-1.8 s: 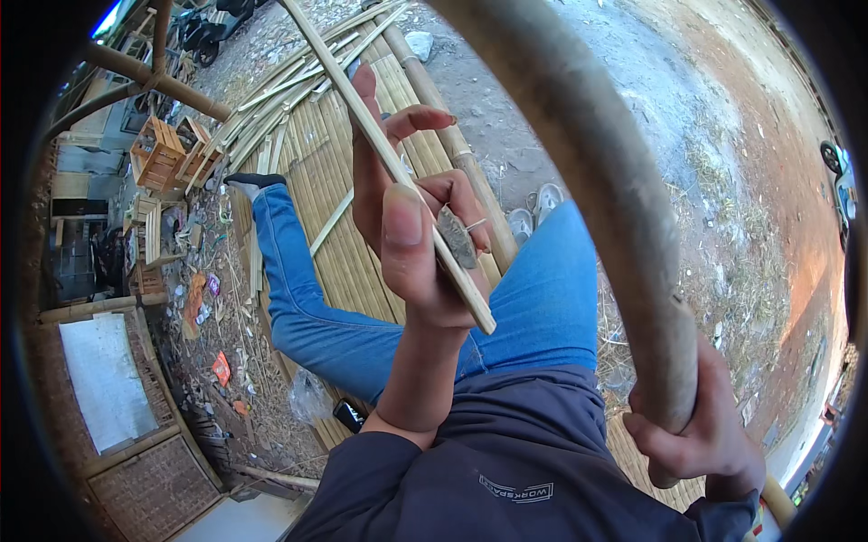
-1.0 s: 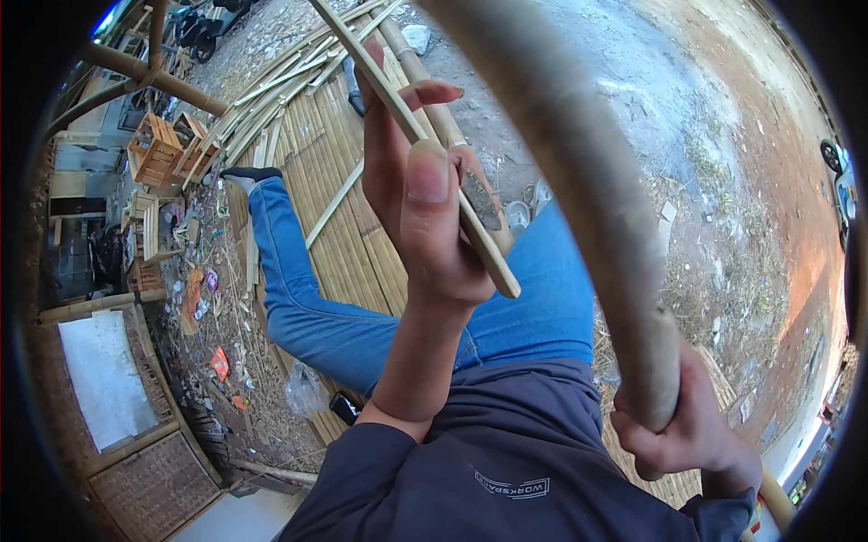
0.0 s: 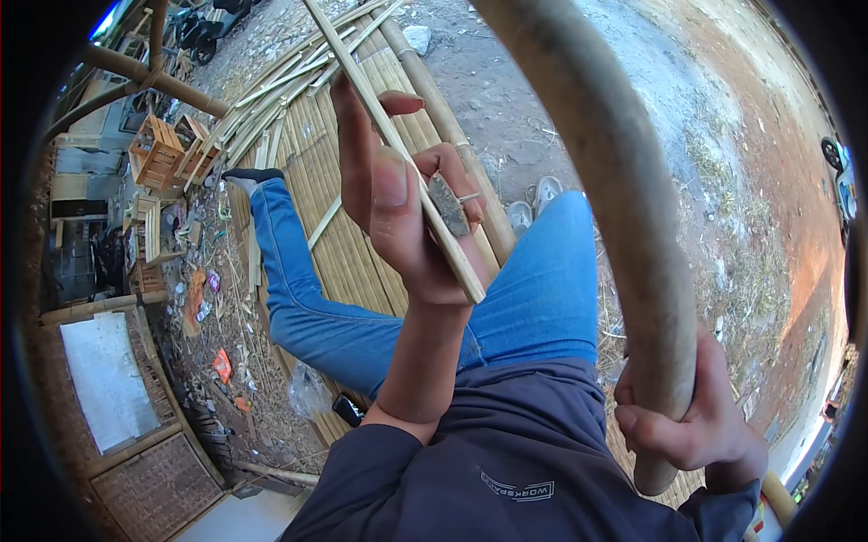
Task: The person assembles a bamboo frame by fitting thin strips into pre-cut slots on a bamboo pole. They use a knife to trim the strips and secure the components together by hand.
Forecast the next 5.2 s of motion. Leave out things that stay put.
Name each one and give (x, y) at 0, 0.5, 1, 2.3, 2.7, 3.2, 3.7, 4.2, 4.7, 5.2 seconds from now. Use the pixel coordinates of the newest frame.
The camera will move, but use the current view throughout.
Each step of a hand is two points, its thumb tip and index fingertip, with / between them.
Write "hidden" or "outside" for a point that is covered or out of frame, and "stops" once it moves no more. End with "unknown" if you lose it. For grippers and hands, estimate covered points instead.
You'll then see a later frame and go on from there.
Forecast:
thick bamboo pole with a hole: (635, 217) (632, 208) (591, 188) (602, 154) (604, 158) (579, 157) (473, 139) (451, 138) (561, 108) (565, 189)
frame of thin bamboo strips nailed together: (393, 140) (371, 166) (341, 165) (424, 160) (408, 171) (367, 173) (282, 187) (285, 180) (317, 170) (427, 127)
left hand: (335, 161)/(389, 75) (274, 196)/(354, 92) (268, 195)/(326, 96) (334, 115)/(451, 104) (307, 134)/(425, 88) (288, 147)/(397, 97) (224, 172)/(329, 101) (220, 166)/(325, 92) (233, 159)/(342, 95) (358, 110)/(407, 71)
right hand: (626, 416)/(627, 326) (610, 391)/(613, 308) (590, 369)/(593, 286) (582, 325)/(597, 262) (581, 319)/(597, 257) (566, 320)/(581, 258) (471, 265)/(461, 195) (445, 263)/(441, 198) (530, 273)/(538, 212) (579, 380)/(588, 297)

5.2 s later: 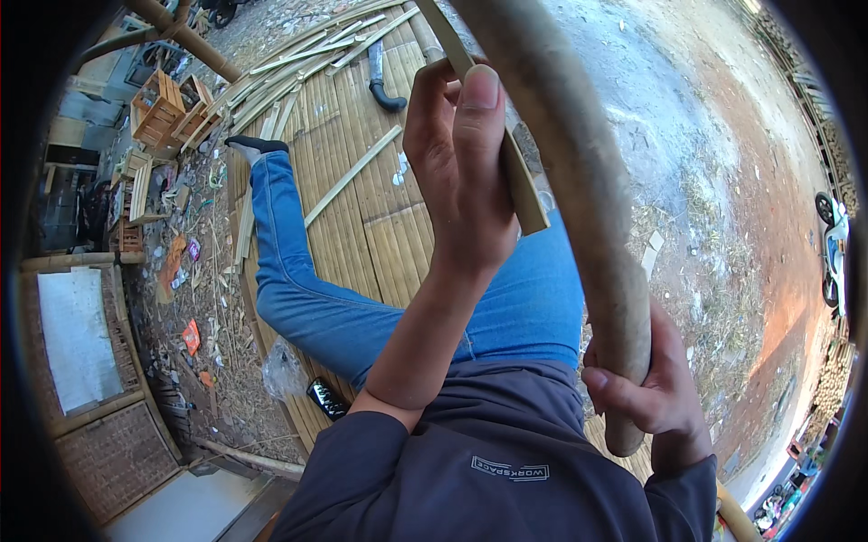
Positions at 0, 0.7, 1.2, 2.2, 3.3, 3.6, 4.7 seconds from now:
thick bamboo pole with a hole: (594, 203) (717, 202) (685, 199) (583, 231) (590, 214) (556, 233) (661, 216)
frame of thin bamboo strips nailed together: (499, 125) (525, 122) (529, 126) (460, 132) (413, 154) (405, 144) (407, 134)
left hand: (454, 94)/(482, 70) (485, 77)/(500, 82) (500, 77)/(504, 90) (409, 88)/(450, 79) (331, 121)/(403, 91) (351, 123)/(406, 95) (351, 122)/(391, 87)
right hand: (589, 371)/(599, 300) (634, 356)/(637, 281) (629, 341)/(641, 290) (594, 378)/(608, 300) (588, 387)/(588, 310) (583, 382)/(582, 315) (626, 370)/(621, 280)

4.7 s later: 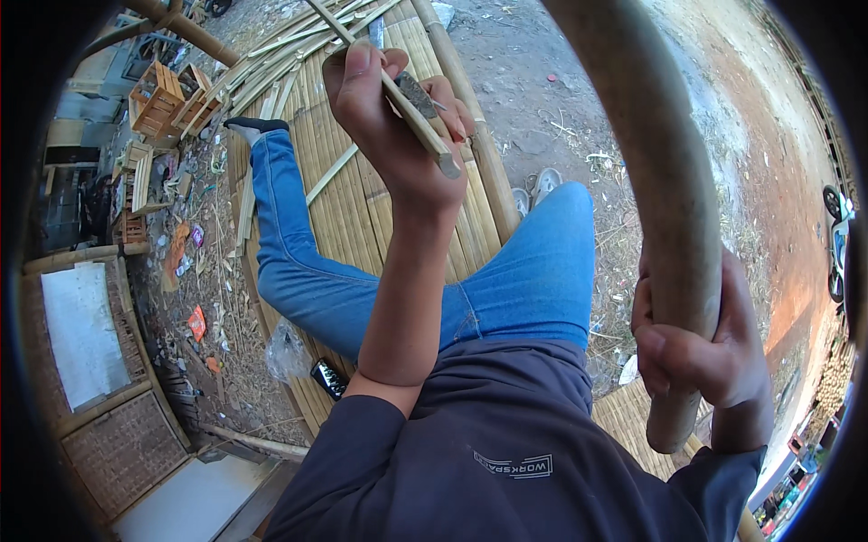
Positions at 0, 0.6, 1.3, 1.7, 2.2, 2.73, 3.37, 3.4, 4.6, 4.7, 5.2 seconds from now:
thick bamboo pole with a hole: (674, 183) (644, 202) (627, 204) (567, 225) (594, 220) (698, 187) (654, 180) (686, 172) (572, 199) (595, 189) (599, 188)
frame of thin bamboo strips nailed together: (397, 98) (387, 103) (382, 107) (385, 101) (371, 108) (375, 97) (372, 100) (384, 90) (386, 104) (360, 109) (337, 127)
left hand: (336, 85)/(380, 53) (331, 100)/(380, 52) (329, 97)/(372, 55) (319, 91)/(383, 55) (305, 85)/(367, 72) (349, 78)/(361, 61) (340, 73)/(380, 56) (328, 66)/(382, 51) (363, 103)/(341, 66) (354, 100)/(342, 49) (282, 155)/(323, 96)
right hand: (643, 349)/(632, 252) (643, 384)/(637, 280) (637, 364)/(628, 268) (622, 395)/(607, 297) (626, 375)/(625, 310) (634, 373)/(638, 289) (622, 348)/(620, 270) (630, 335)/(623, 263) (608, 356)/(611, 285) (606, 361)/(603, 280) (607, 360)/(589, 266)

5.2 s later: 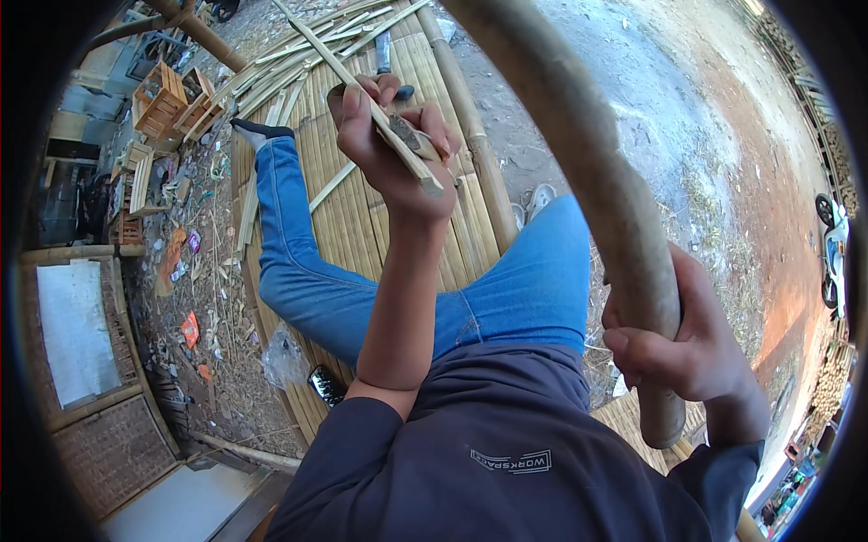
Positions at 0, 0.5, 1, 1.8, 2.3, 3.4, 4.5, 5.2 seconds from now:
thick bamboo pole with a hole: (610, 190) (721, 173) (582, 168) (506, 175) (498, 148) (592, 143) (565, 160) (584, 142)
frame of thin bamboo strips nailed together: (380, 119) (309, 157) (265, 205) (252, 191) (272, 169) (372, 100) (272, 267) (352, 180)
left hand: (326, 139)/(368, 89) (255, 144)/(325, 112) (227, 193)/(294, 168) (221, 185)/(276, 139) (237, 161)/(295, 119) (306, 65)/(342, 23) (261, 238)/(283, 188) (348, 170)/(363, 154)
right hand: (618, 343)/(599, 262) (687, 285)/(686, 236) (563, 243)/(571, 215) (497, 243)/(508, 219) (491, 256)/(503, 216) (588, 317)/(577, 248) (557, 279)/(560, 234) (564, 210)/(579, 190)

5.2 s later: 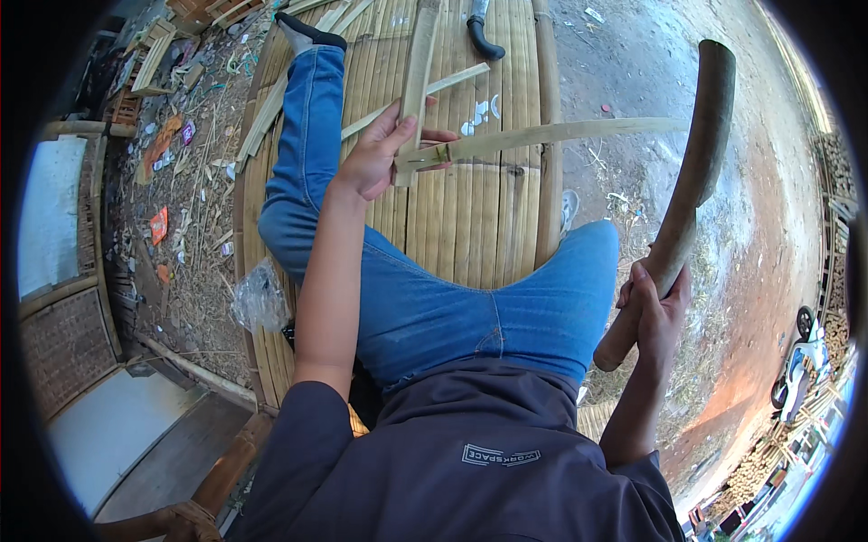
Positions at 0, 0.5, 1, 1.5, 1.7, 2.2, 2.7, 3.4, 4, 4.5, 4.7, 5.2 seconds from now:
thick bamboo pole with a hole: (682, 210) (582, 161) (484, 134) (378, 108) (376, 117) (418, 131) (415, 138) (430, 106) (432, 106) (431, 104) (431, 105) (445, 101)
frame of thin bamboo strips nailed together: (412, 129) (452, 126) (450, 108) (445, 126) (445, 130) (456, 108) (454, 104) (444, 124) (444, 121) (442, 120) (436, 105) (436, 105)
left hand: (414, 116)/(434, 103) (455, 129)/(461, 128) (455, 122)/(450, 124) (396, 97)/(392, 105) (396, 104)/(388, 110) (439, 129)/(427, 131) (432, 122)/(422, 128) (450, 104)/(411, 96) (451, 103)/(417, 99) (450, 101)/(418, 97) (449, 97)/(417, 99) (449, 77)/(451, 92)
right hand: (638, 264)/(655, 249) (557, 210)/(574, 202) (476, 175)/(499, 161) (472, 151)/(458, 105) (475, 158)/(443, 118) (482, 124)/(472, 90) (474, 126)/(472, 109) (466, 134)/(466, 120) (464, 132)/(469, 121) (462, 136)/(470, 116) (463, 129)/(474, 106) (432, 161)/(452, 132)

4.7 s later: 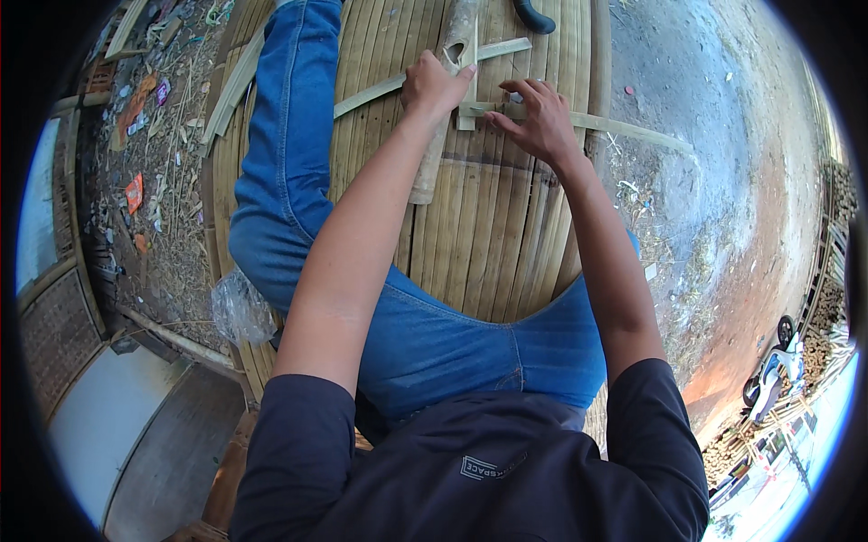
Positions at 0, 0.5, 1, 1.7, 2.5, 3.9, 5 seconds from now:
thick bamboo pole with a hole: (450, 76) (480, 84) (528, 129) (506, 147) (511, 146) (508, 143) (507, 138)
left hand: (476, 69)/(431, 65) (490, 53)/(486, 70) (442, 108)/(429, 107) (451, 100)/(439, 105) (464, 103)/(456, 106) (474, 118)/(463, 88) (481, 111)/(477, 96)
right hand: (491, 115)/(507, 86) (459, 171)/(484, 125) (506, 190)/(523, 180) (492, 197)/(506, 189) (499, 195)/(520, 184) (497, 187)/(525, 185) (490, 174)/(523, 175)

